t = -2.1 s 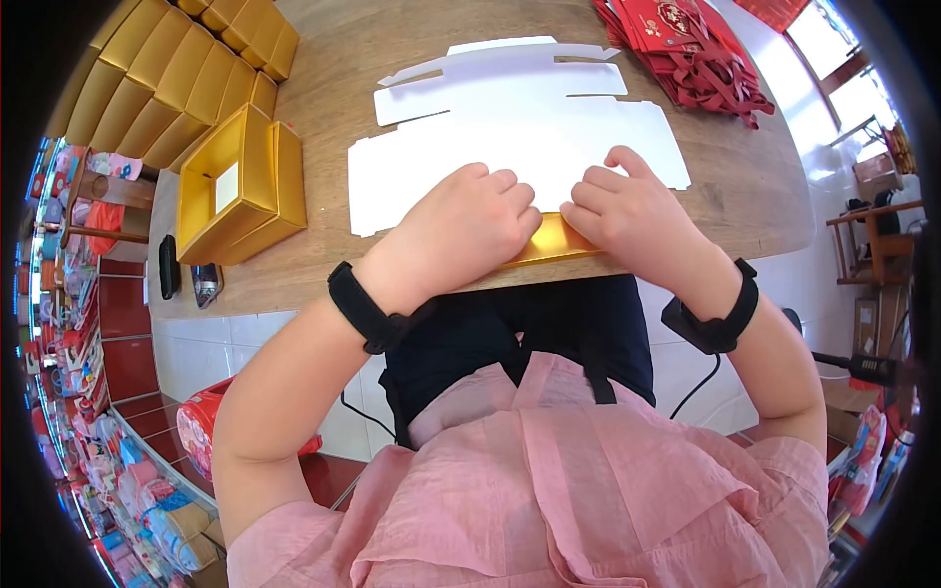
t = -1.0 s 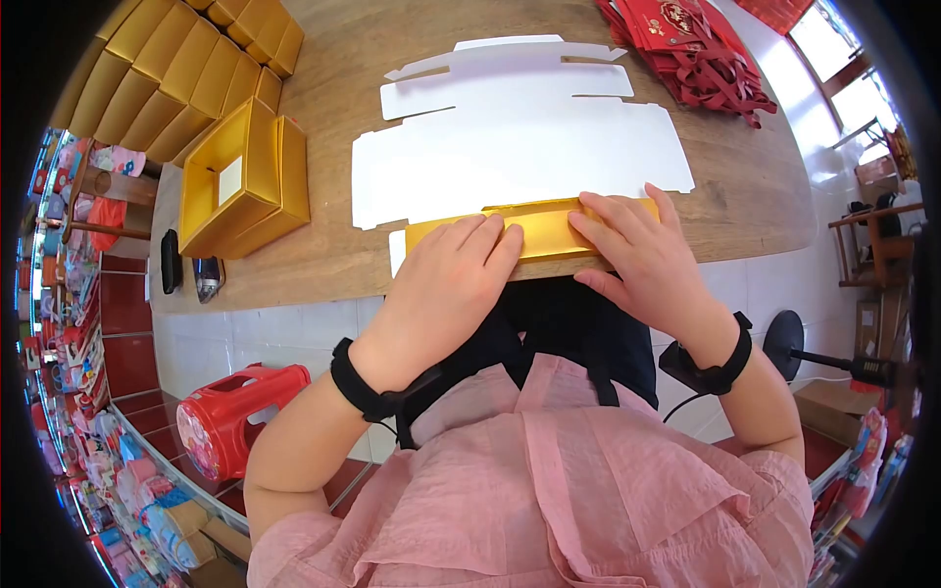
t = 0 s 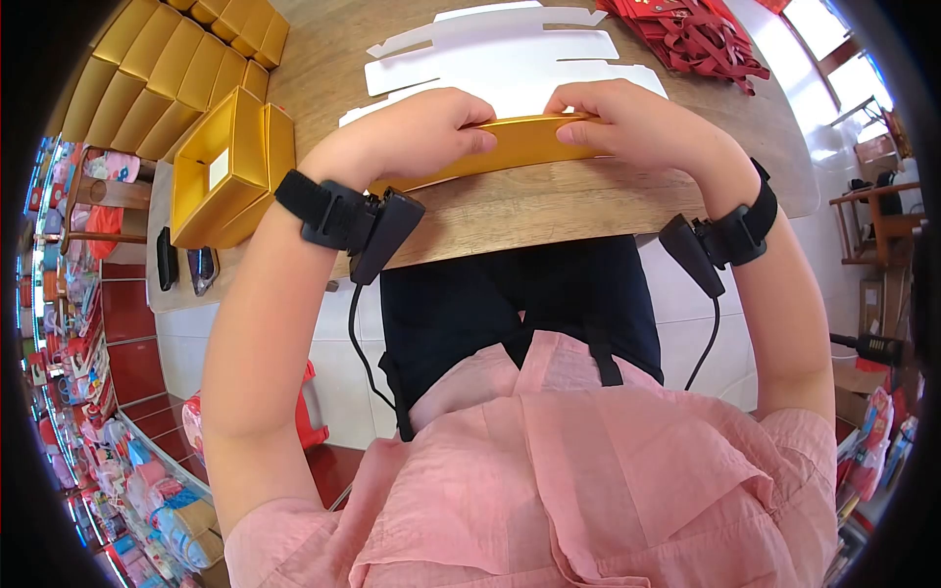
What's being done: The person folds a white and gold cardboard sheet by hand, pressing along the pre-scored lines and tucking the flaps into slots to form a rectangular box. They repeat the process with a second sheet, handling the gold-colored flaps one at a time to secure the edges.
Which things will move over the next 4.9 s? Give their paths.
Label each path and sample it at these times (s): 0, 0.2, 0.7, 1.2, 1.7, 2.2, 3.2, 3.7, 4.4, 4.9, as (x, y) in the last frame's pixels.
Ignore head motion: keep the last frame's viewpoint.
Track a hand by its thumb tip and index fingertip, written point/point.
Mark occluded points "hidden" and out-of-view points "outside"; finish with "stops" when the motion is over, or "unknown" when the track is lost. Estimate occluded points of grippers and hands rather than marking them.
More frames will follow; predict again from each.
white and gold cardboard box blank: (507, 100) (506, 100) (509, 100) (508, 61) (484, 144) (468, 161) (474, 172) (491, 182) (492, 182) (503, 181)
left hand: (494, 141)/(476, 145) (488, 141)/(471, 143) (487, 152)/(470, 119) (453, 126)/(461, 105) (341, 199)/(344, 157) (416, 242)/(387, 170) (406, 195)/(405, 181) (439, 202)/(447, 203) (439, 236)/(464, 198) (475, 204)/(459, 202)
right hand: (563, 136)/(557, 125) (559, 128)/(550, 105) (564, 140)/(542, 89) (623, 103)/(610, 59) (665, 170)/(653, 123) (612, 217)/(587, 118) (581, 132)/(572, 118) (563, 172)/(560, 166) (556, 185)/(559, 182) (559, 180)/(558, 177)

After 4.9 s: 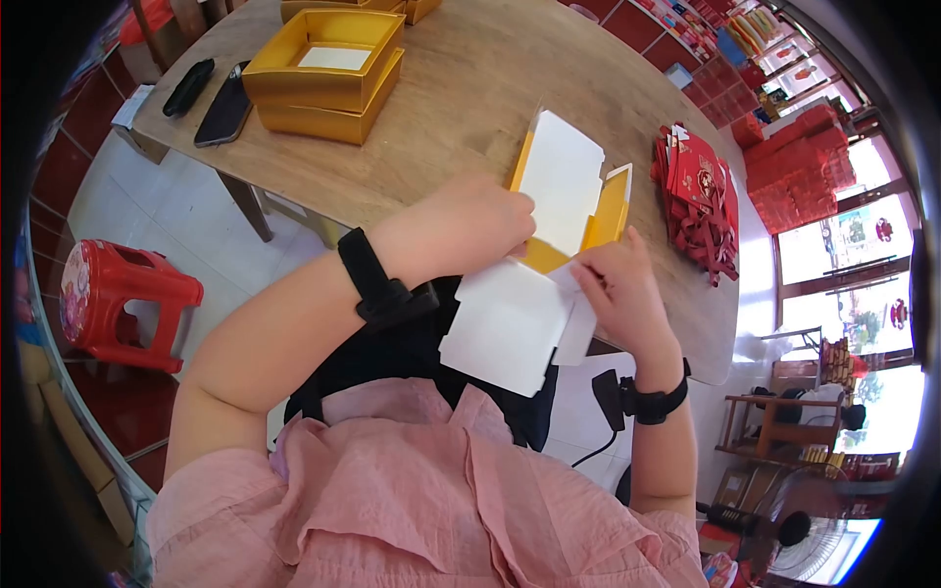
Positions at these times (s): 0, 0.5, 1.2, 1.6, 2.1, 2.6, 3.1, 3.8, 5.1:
white and gold cardboard box blank: (544, 247) (543, 246) (544, 247) (541, 244) (547, 242) (563, 229) (560, 230) (679, 201) (713, 178)
left hand: (515, 250)/(502, 241) (513, 250)/(496, 244) (504, 260)/(514, 236) (443, 291)/(515, 246) (484, 261)/(515, 240) (504, 255)/(505, 234) (505, 256)/(513, 239) (617, 201)/(614, 85) (679, 218)/(667, 191)
right hand: (581, 270)/(579, 268) (574, 303)/(583, 271) (560, 288)/(578, 279) (560, 288)/(578, 283) (561, 288)/(579, 282) (588, 307)/(586, 281) (564, 296)/(569, 272) (675, 267)/(673, 237) (651, 284)/(732, 193)

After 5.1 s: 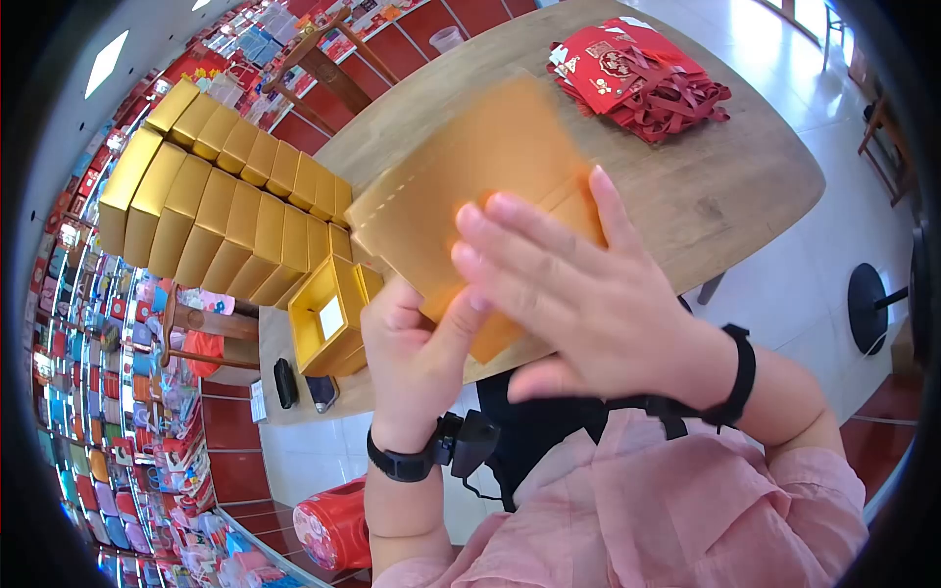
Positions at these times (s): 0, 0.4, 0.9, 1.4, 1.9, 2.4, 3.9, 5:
white and gold cardboard box blank: (478, 206) (485, 229) (486, 236) (538, 266) (535, 273) (536, 274) stops
left hand: (479, 288)/(473, 261) (506, 298)/(492, 275) (472, 305)/(459, 280) (516, 316)/(508, 280) (521, 292)/(526, 289) (535, 307)/(534, 290) (528, 311)/(532, 291) (534, 314)/(534, 302)
right hand: (519, 345)/(508, 182) (540, 335)/(515, 212) (583, 283)/(565, 200) (622, 275)/(607, 279) (585, 261)/(576, 260) (605, 273)/(582, 274) (579, 288)/(588, 269) (629, 309)/(577, 271)

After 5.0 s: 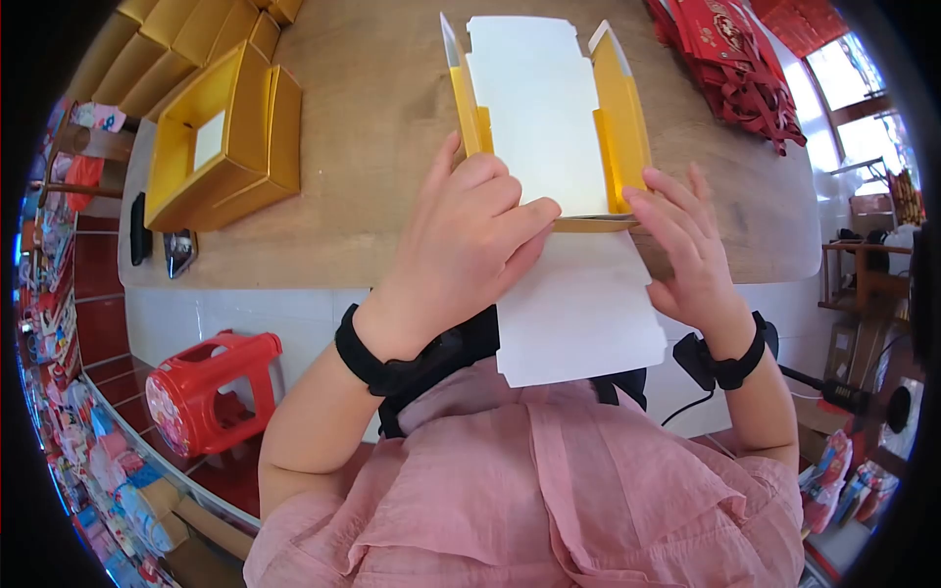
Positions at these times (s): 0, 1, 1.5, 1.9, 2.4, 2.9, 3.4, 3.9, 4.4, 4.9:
white and gold cardboard box blank: (559, 184) (547, 165) (554, 186) (556, 175) (563, 181) (567, 194) (570, 184) (569, 172) stops
left hand: (533, 228)/(546, 214) (490, 276)/(530, 235) (503, 283)/(535, 269) (512, 282)/(536, 267) (498, 269)/(514, 252) (487, 274)/(510, 264) (514, 274)/(532, 236) (518, 252)/(555, 240) (499, 227)/(540, 211) (509, 224)/(534, 205)
right hand: (636, 272)/(625, 204) (622, 235)/(620, 224) (620, 275)/(615, 258) (626, 266)/(620, 256) (627, 258)/(620, 257) (630, 269)/(620, 262) (668, 249)/(657, 237) (660, 234)/(639, 226) (642, 228)/(632, 220) (638, 223)/(622, 209)

